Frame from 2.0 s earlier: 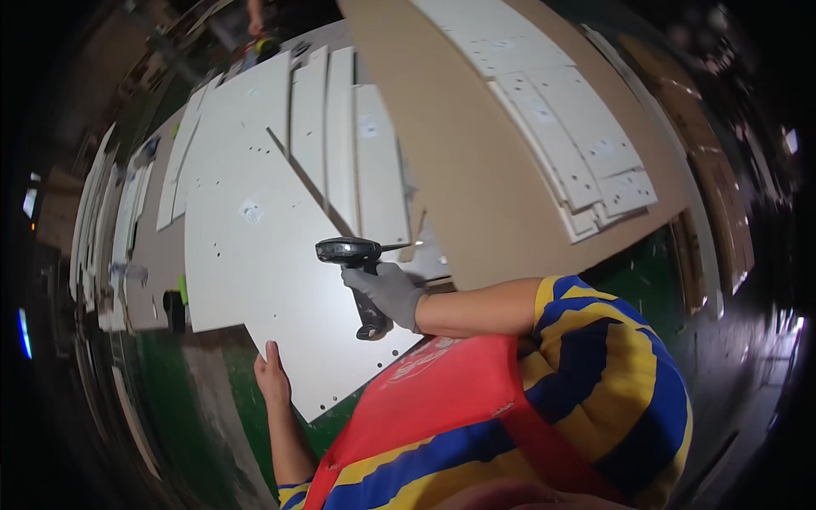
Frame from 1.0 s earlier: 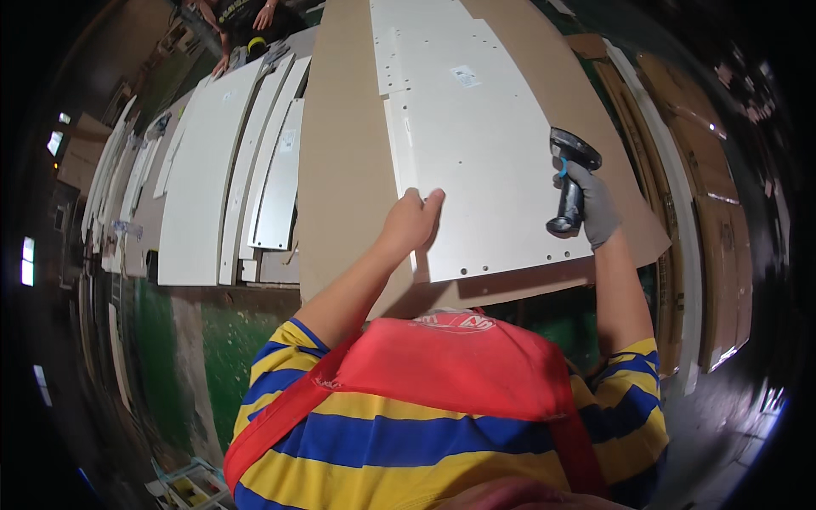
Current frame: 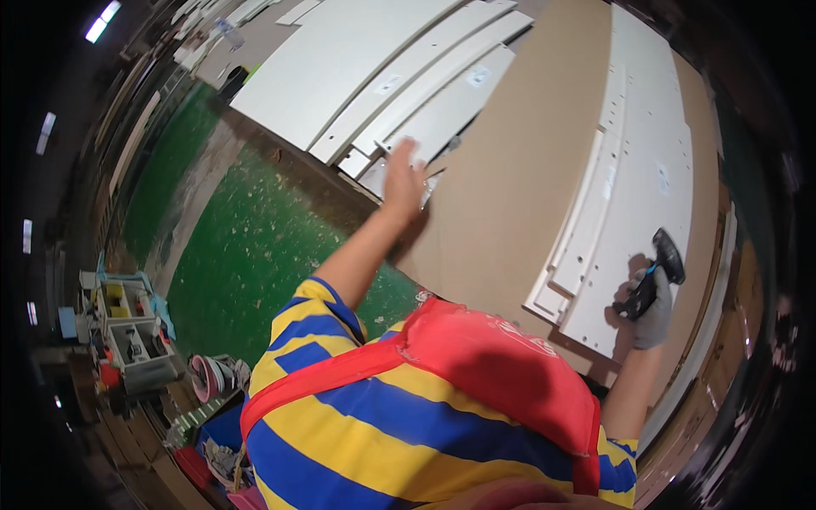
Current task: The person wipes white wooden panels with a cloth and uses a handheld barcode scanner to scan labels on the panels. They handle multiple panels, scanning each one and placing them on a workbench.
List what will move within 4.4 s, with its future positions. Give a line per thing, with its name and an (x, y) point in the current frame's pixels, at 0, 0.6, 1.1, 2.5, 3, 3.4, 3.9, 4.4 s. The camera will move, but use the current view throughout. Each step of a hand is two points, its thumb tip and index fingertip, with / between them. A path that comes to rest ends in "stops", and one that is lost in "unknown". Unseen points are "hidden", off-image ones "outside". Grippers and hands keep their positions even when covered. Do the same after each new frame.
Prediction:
black handheld barcode scanner: (653, 272) (620, 289) (644, 376) (661, 306) (660, 305) (659, 305) (653, 301) (648, 307)
long narrow white panel: (393, 79) (399, 76) (417, 69) (555, 172) (610, 190) (614, 191) (613, 188) (612, 183)
left hand: (427, 169)/(418, 147) (367, 143)/(342, 131) (358, 151)/(336, 140) (475, 271)/(472, 273) (545, 263)/(536, 251) (557, 262)/(549, 228) (545, 255)/(541, 219) (549, 258)/(542, 226)
right hand: (660, 271)/(648, 266) (628, 284)/(616, 280) (649, 375)/(644, 363) (668, 299)/(660, 290) (669, 299)/(661, 288) (669, 298)/(657, 288) (658, 296)/(647, 285) (655, 304)/(643, 293)

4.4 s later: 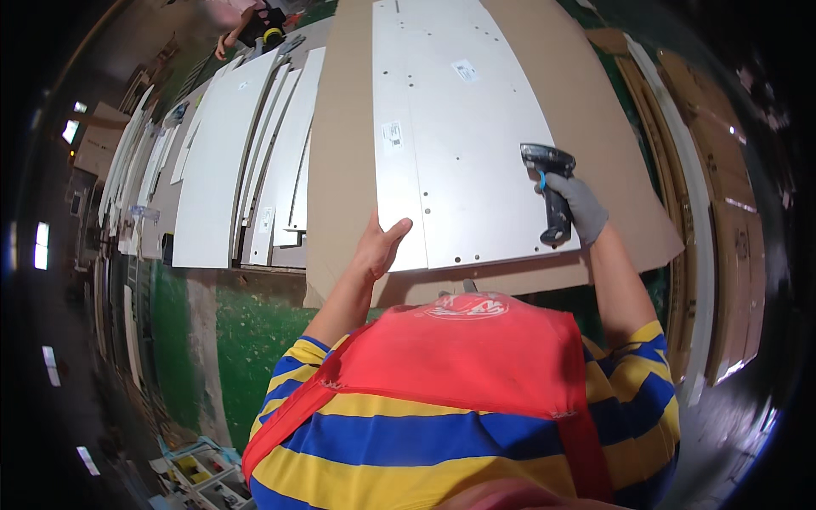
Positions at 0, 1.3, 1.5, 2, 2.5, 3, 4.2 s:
black handheld barcode scanner: (549, 185) (565, 207) (576, 212) (560, 224) (573, 214) (577, 223) (580, 212)
large white notched panel: (472, 127) (472, 127) (472, 127) (466, 134) (467, 131) (475, 136) (428, 45)
long narrow white panel: (391, 125) (297, 155) (293, 164) stops
left hand: (410, 220)/(397, 200) (302, 219)/(303, 215) (310, 206)/(295, 200) (444, 231)/(418, 197) (456, 246)/(425, 200) (475, 278)/(456, 211) (465, 255)/(465, 203)
right hand: (549, 177)/(537, 177) (565, 209)/(557, 207) (575, 212)/(563, 213) (557, 218)/(551, 215) (576, 208)/(557, 208) (579, 219)/(563, 221) (587, 206)/(572, 204)

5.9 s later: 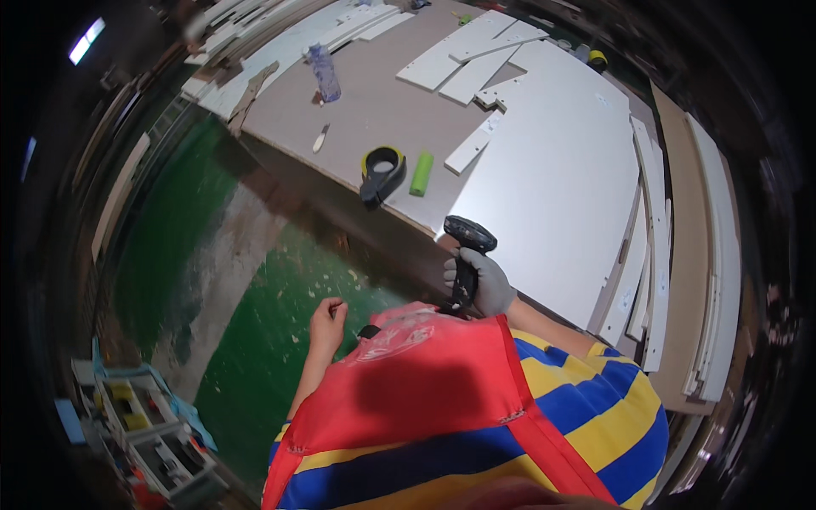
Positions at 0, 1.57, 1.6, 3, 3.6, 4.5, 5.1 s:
black handheld barcode scanner: (467, 258) (503, 238) (502, 237) (530, 421) (595, 493) (717, 409) (715, 392)
shorter narrow white panel with holes: (497, 45) (489, 46) (487, 47) (605, 227) (700, 313) (712, 332) (719, 327)
left hand: (345, 308)/(341, 304) (463, 73)/(451, 64) (459, 76)/(447, 66) (602, 242)/(581, 226) (697, 329)/(689, 321) (702, 355)/(701, 335) (703, 364)/(700, 336)
right hand: (462, 252)/(452, 255) (500, 238)/(495, 233) (498, 237)/(494, 232) (530, 418)/(529, 408) (595, 494)/(598, 485) (720, 408)/(718, 402) (720, 390)/(712, 388)

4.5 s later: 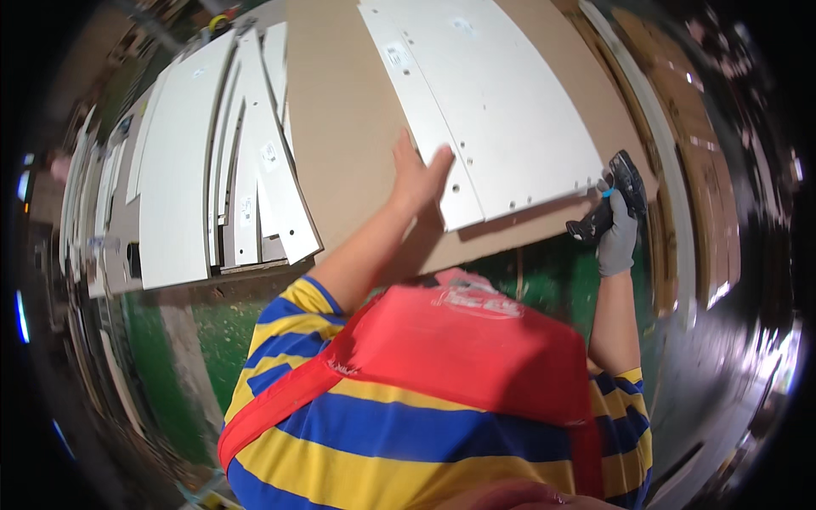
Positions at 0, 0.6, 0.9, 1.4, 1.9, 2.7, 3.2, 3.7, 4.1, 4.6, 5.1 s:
black handheld barcode scanner: (612, 198) (596, 169) (597, 169) (598, 168) (609, 169) (508, 41) (467, 43) (439, 42) (637, 175) (656, 192) (616, 242)
large white notched panel: (491, 89) (491, 89) (491, 89) (491, 89) (491, 89) (491, 89) (491, 89) (491, 89) (491, 89) (528, 81) (446, 97)
shorter narrow white panel with holes: (421, 108) (420, 90) (420, 98) (421, 94) (419, 94) (420, 95) (417, 95) (420, 95) (425, 90) stops
left hand: (444, 150)/(420, 128) (457, 161)/(414, 132) (462, 161)/(414, 135) (463, 159)/(418, 133) (459, 158)/(413, 130) (466, 162)/(423, 133) (466, 162)/(420, 131) (473, 162)/(422, 135) (518, 236)/(514, 176) (562, 227)/(579, 182) (546, 83)/(515, 92)
right hand: (614, 195)/(607, 183) (601, 160)/(585, 166) (602, 160)/(586, 164) (602, 158)/(586, 157) (610, 158)/(599, 154) (496, 29)/(501, 50) (453, 30)/(461, 52) (421, 31)/(431, 50) (632, 157)/(616, 153) (655, 186)/(643, 170) (599, 249)/(578, 210)

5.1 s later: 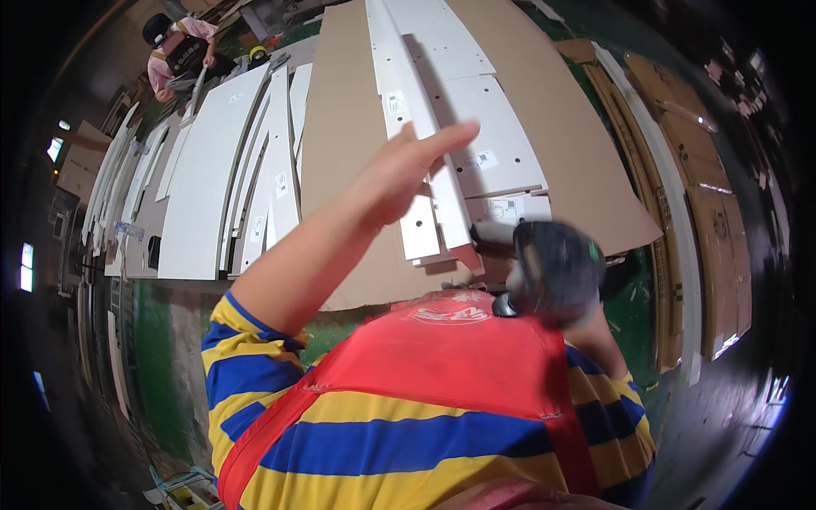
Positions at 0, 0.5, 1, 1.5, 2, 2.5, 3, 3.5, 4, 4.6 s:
black handheld barcode scanner: (551, 270) (525, 229) (585, 179) (592, 176) (583, 204) (569, 198) (560, 200) (555, 186) (566, 187) (598, 225)
large white notched panel: (427, 140) (419, 140) (474, 116) (487, 112) (479, 134) (486, 163) (482, 155) (478, 140) (476, 143) (358, 114)
shorter narrow white panel with holes: (399, 125) (399, 125) (399, 125) (399, 125) (409, 143) (415, 153) (409, 143) (402, 129) (410, 140) (408, 151)
left hand: (465, 119)/(462, 132) (405, 153)/(406, 129) (450, 150)/(454, 129) (467, 192)/(455, 200) (437, 209)/(410, 188) (431, 206)/(415, 186) (421, 203)/(409, 187) (413, 194)/(405, 180) (418, 195)/(404, 184) (418, 290)/(415, 269)
right hand: (528, 275)/(512, 239) (530, 205)/(516, 200) (589, 167)/(580, 166) (593, 165)/(585, 180) (585, 193)/(573, 204) (569, 188)/(555, 191) (565, 189)/(552, 185) (560, 173)/(545, 173) (564, 180)/(554, 181) (605, 219)/(583, 215)

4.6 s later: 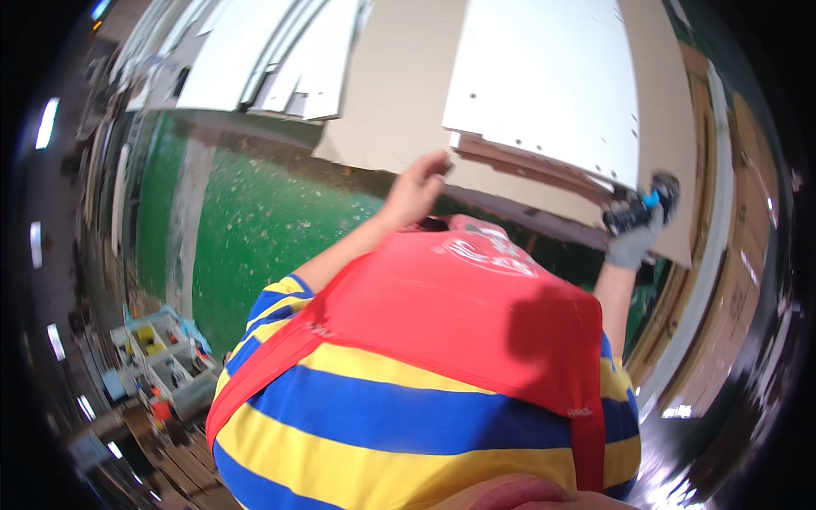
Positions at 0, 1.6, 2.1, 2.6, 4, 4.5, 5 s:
black handheld barcode scanner: (646, 204) (231, 107) (237, 96) (365, 86) (238, 81) (195, 79) (161, 100)
long narrow white panel: (331, 51) (331, 51) (331, 51) (364, 17) outside outside hidden
right hand: (656, 204)/(636, 185) (223, 104)/(225, 117) (231, 91)/(235, 102) (355, 79)/(367, 89) (233, 78)/(242, 83) (193, 75)/(197, 79) (159, 99)/(163, 100)

